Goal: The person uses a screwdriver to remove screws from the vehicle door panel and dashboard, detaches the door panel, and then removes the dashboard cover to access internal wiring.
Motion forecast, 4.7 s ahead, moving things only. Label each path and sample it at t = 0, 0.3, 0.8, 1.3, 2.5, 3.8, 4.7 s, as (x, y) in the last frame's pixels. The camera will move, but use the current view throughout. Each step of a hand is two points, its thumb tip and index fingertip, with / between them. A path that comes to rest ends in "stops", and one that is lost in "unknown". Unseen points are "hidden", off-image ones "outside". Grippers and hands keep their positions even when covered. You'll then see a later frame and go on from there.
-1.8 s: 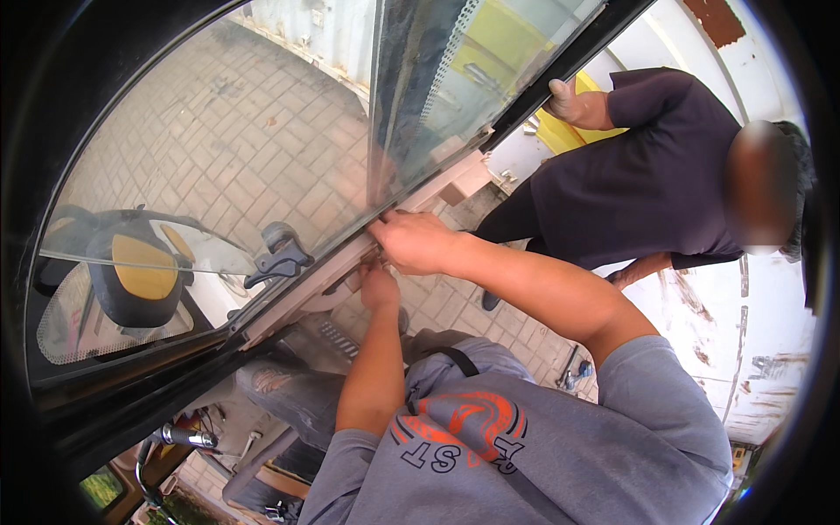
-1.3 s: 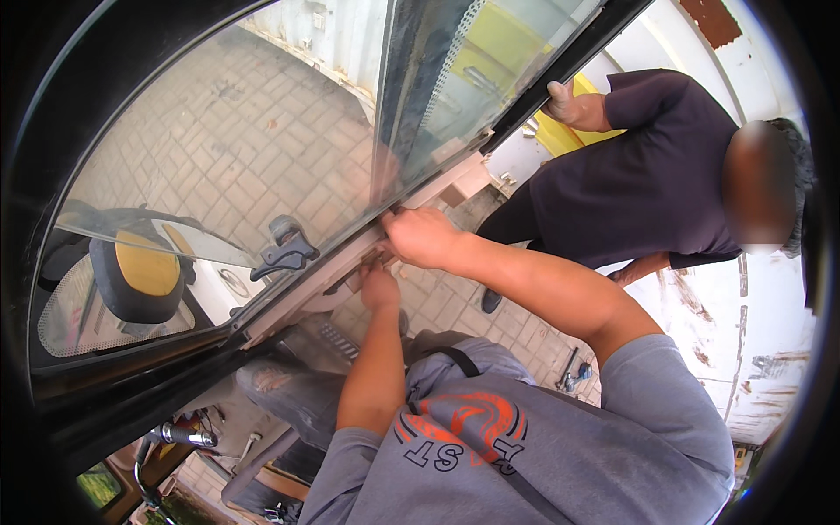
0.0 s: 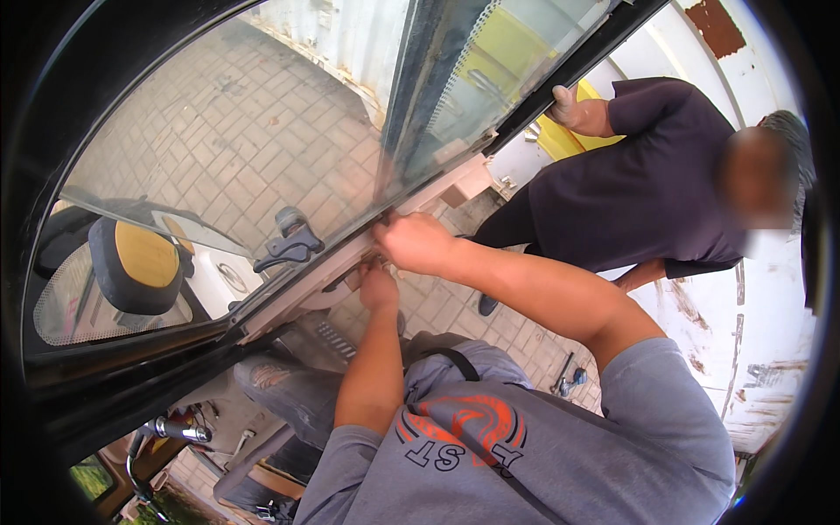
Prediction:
teal-handled screwdriver: (374, 251) (377, 249) (377, 247) (402, 230) (400, 240) (403, 233) (396, 228)
left hand: (388, 269)/(378, 259) (386, 268)/(378, 259) (384, 263)/(372, 252) (392, 242)/(397, 235) (395, 232)/(406, 225) stops
right hand: (385, 253)/(388, 233) (387, 249)/(389, 229) (383, 254)/(385, 231) (399, 236)/(410, 216) (404, 248)/(407, 221) (422, 237)/(409, 226) (416, 246)/(405, 226)

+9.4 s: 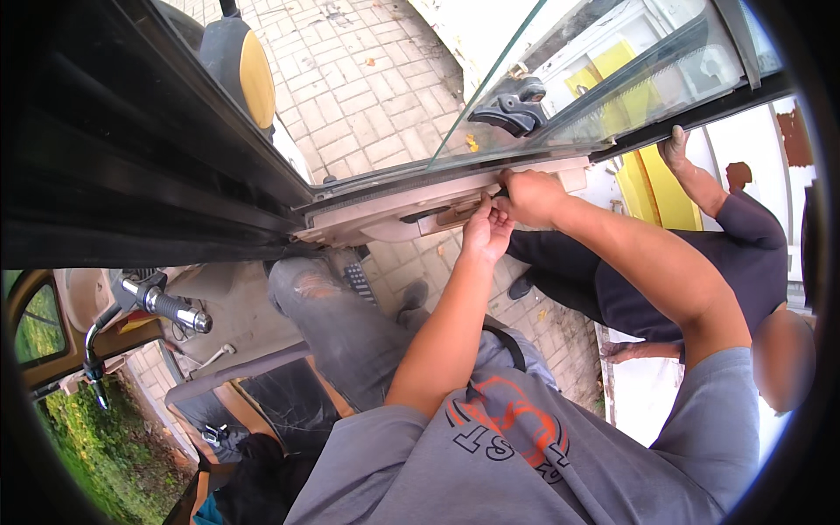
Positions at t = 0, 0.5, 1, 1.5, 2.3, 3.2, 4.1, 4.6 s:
right hand: (504, 206)/(511, 192) (497, 208)/(512, 201) (503, 203)/(509, 195) (494, 196)/(508, 191) (519, 216)/(507, 199) (501, 208)/(502, 189) (506, 200)/(514, 185) (499, 203)/(514, 193)

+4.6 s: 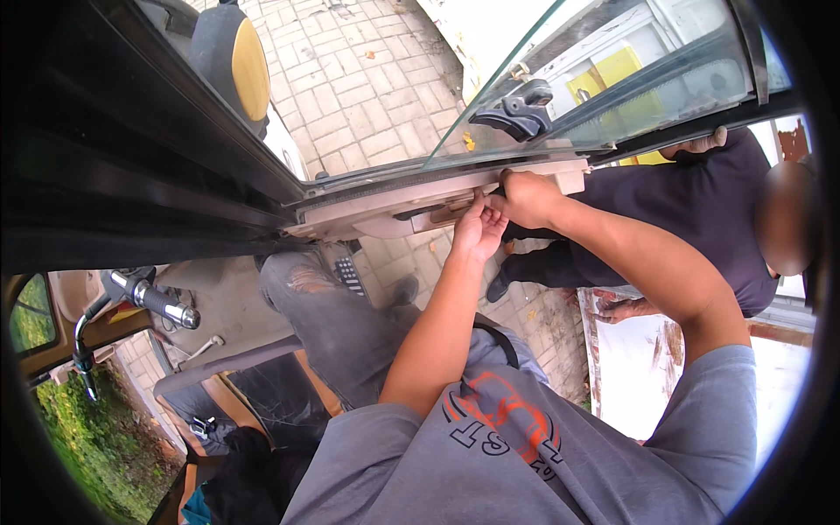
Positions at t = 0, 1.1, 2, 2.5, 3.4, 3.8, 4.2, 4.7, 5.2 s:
teal-handled screwdriver: (497, 192) (493, 188) (483, 196) (488, 192) (501, 206) (498, 203) (494, 199) (525, 203) (518, 194)
left hand: (477, 188)/(486, 194) (476, 193)/(486, 191) (469, 195)/(481, 195) (397, 289)/(404, 291) (189, 321)/(200, 314) (169, 286)/(166, 300) (165, 287)/(169, 293) (210, 282)/(199, 281) (204, 277)/(194, 282)
right hand: (493, 201)/(508, 191) (501, 212)/(502, 195) (501, 205)/(499, 190) (494, 211)/(492, 195) (510, 202)/(521, 198) (488, 203)/(501, 194) (496, 208)/(506, 184) (533, 198)/(543, 190) (530, 188)/(539, 178)

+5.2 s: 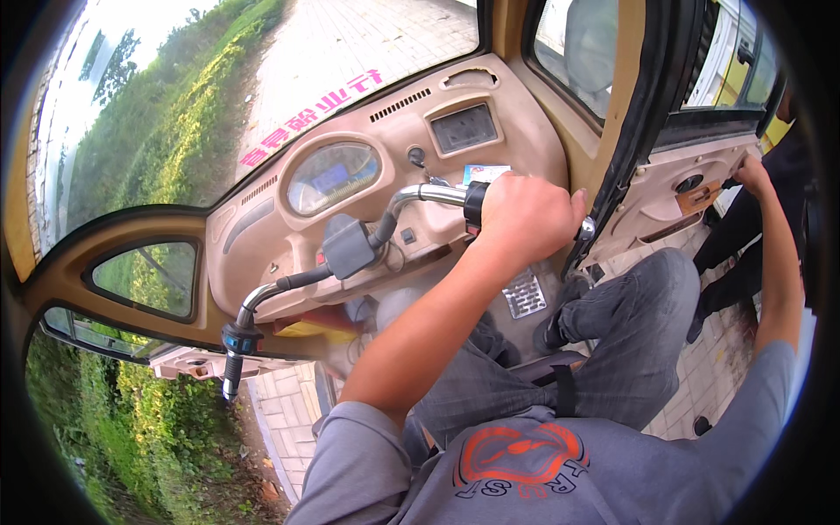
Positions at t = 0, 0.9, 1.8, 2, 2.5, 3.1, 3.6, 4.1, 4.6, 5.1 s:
teal-handled screwdriver: (731, 182) hidden (385, 161) (367, 150) (369, 151) (365, 140) (374, 145) (370, 136) (415, 101) (398, 118)
left hand: (579, 198)/(542, 222) (535, 213)/(508, 217) (362, 178)/(353, 171) (372, 164)/(360, 149) (388, 156)/(380, 145) (397, 149)/(390, 147) (393, 152)/(396, 143) (384, 143)/(377, 140) (424, 114)/(415, 111) (406, 132)/(395, 124)
right hand: (738, 173)/(739, 165) (761, 174)/(764, 170) (419, 184)/(398, 140) (384, 169)/(372, 143) (387, 168)/(374, 144) (367, 140)/(373, 122) (348, 167)/(343, 143) (360, 156)/(344, 145) (409, 94)/(393, 78) (391, 114)/(381, 99)

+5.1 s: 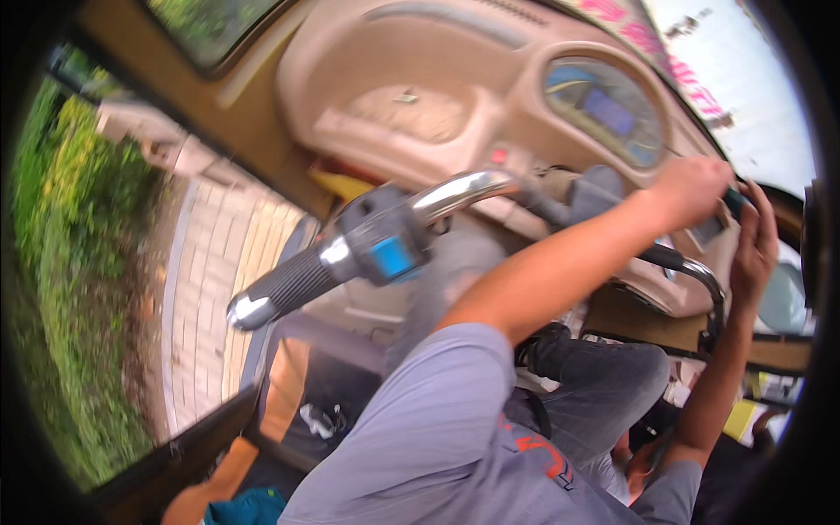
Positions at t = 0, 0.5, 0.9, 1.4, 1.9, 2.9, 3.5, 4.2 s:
teal-handled screwdriver: (735, 201) hidden hidden hidden hidden (731, 182) (731, 184) (656, 104)
left hand: (717, 202)/(716, 183) (680, 167)/(692, 156) (645, 127)/(640, 114) (643, 140)/(637, 130) (642, 149)/(633, 125) (541, 72)/(536, 61) (540, 85)/(532, 63) (509, 70)/(516, 58)
right hand: (747, 208)/(748, 182) (728, 188)/(737, 165) (724, 185)/(728, 165) (704, 218)/(716, 190) (702, 198)/(708, 173) (729, 199)/(739, 174) (730, 208)/(740, 189) (653, 136)/(672, 116)

